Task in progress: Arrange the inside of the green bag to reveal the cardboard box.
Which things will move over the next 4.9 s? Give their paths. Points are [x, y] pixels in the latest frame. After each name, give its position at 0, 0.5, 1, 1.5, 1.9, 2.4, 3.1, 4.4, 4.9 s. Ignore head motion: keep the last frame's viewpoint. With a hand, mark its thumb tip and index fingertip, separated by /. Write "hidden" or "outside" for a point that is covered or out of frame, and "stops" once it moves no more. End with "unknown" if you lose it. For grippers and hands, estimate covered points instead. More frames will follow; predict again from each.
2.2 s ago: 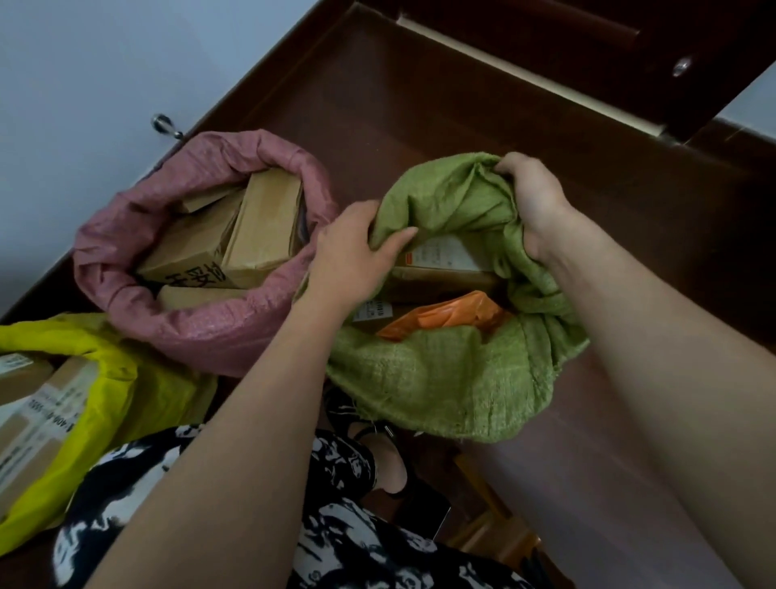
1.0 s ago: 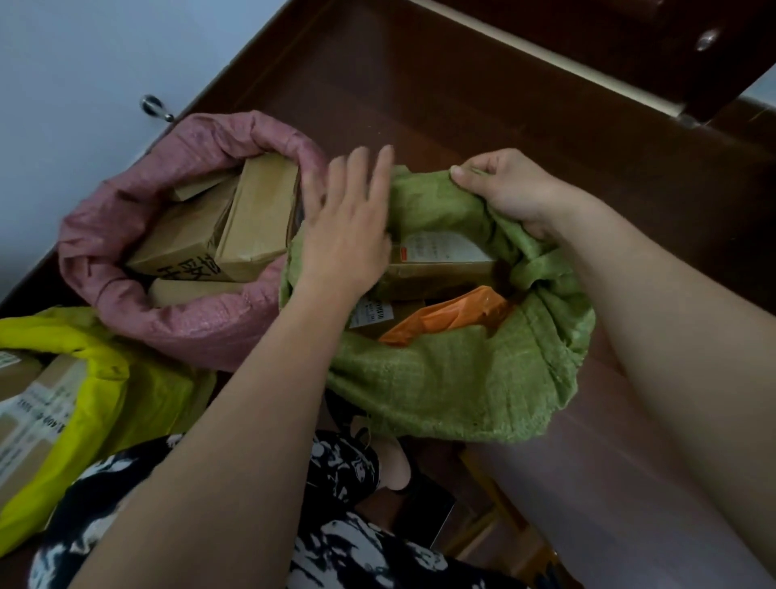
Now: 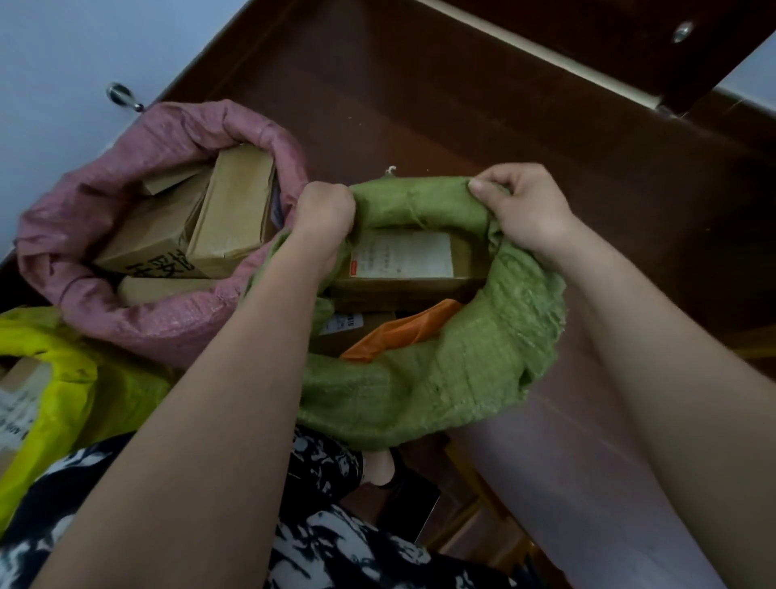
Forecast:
green woven sack: [410, 308] [389, 307] [402, 301] [412, 300] [415, 292] [430, 305] [438, 296] [454, 296] [448, 294]
left hand: [337, 198]/[347, 197] [402, 180]/[397, 198] [370, 178]/[371, 214] [345, 176]/[352, 211] [366, 236]/[299, 207] [367, 315]/[282, 336] [381, 360]/[374, 357] [344, 335]/[360, 327] [338, 342]/[318, 354]
right hand: [470, 180]/[462, 191] [426, 198]/[467, 174] [530, 209]/[517, 203] [512, 256]/[530, 231] [548, 262]/[540, 272] [524, 314]/[522, 324] [569, 318]/[525, 296] [533, 323]/[508, 310] [522, 354]/[528, 343]

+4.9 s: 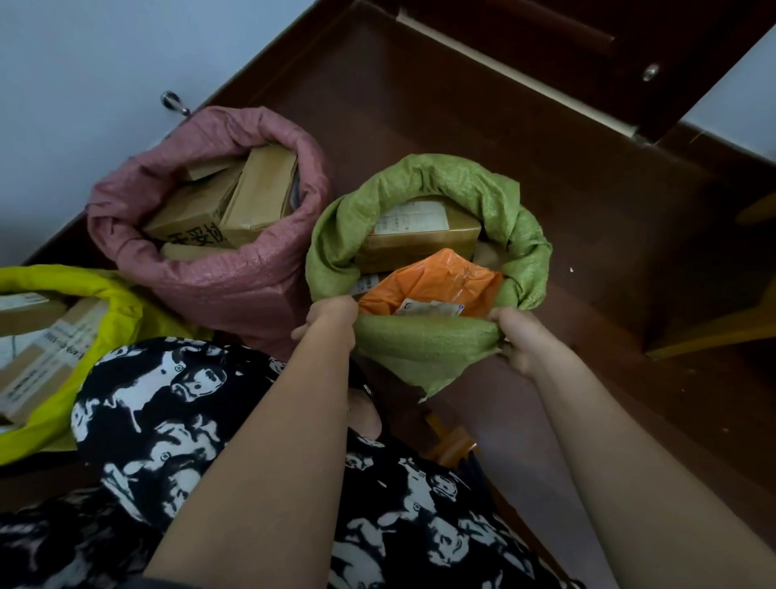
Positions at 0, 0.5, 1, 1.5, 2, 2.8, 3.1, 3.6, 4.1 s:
green woven sack: [429, 267] [426, 270] [428, 262] [428, 261] [420, 274] [420, 275] [417, 272] [417, 269] [412, 267]
left hand: [337, 301]/[321, 315] [332, 302]/[332, 301] [318, 283]/[327, 290] [328, 272]/[306, 275] [303, 258]/[326, 261] [312, 230]/[325, 239] [306, 228]/[322, 239] [322, 251]/[320, 261] [381, 204]/[370, 180]
right hand: [485, 316]/[494, 313] [500, 322]/[507, 317] [509, 305]/[485, 284] [508, 294]/[531, 309] [523, 300]/[492, 307] [416, 220]/[410, 189] [419, 199]/[410, 194] [419, 148]/[421, 159] [444, 215]/[458, 186]

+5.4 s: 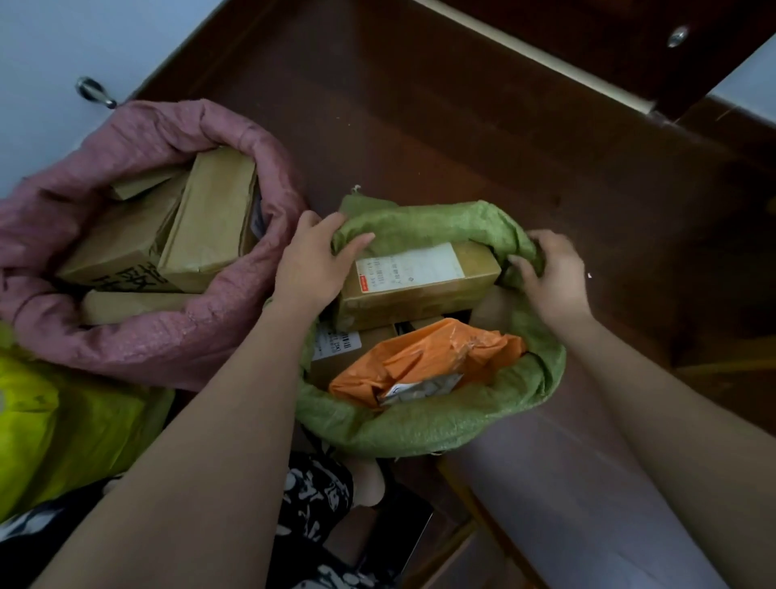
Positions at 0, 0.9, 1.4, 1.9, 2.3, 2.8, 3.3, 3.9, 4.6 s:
green woven sack: [427, 325] [425, 306] [429, 309] [431, 311] [425, 313] [430, 314] [420, 319] [421, 317] [420, 304]
left hand: [371, 231]/[351, 233] [325, 214]/[298, 225] [346, 346]/[283, 362] [320, 378]/[325, 374] [302, 362]/[313, 373] [317, 366]/[298, 367] [271, 339]/[291, 336] [272, 303]/[291, 320] [301, 293]/[266, 292]
right hand: [514, 256]/[523, 239] [529, 261]/[545, 249] [575, 255]/[547, 287] [548, 336]/[535, 330] [538, 334]/[522, 338] [528, 365]/[536, 345] [524, 360]/[500, 357] [397, 211]/[409, 215] [453, 220]/[462, 206]

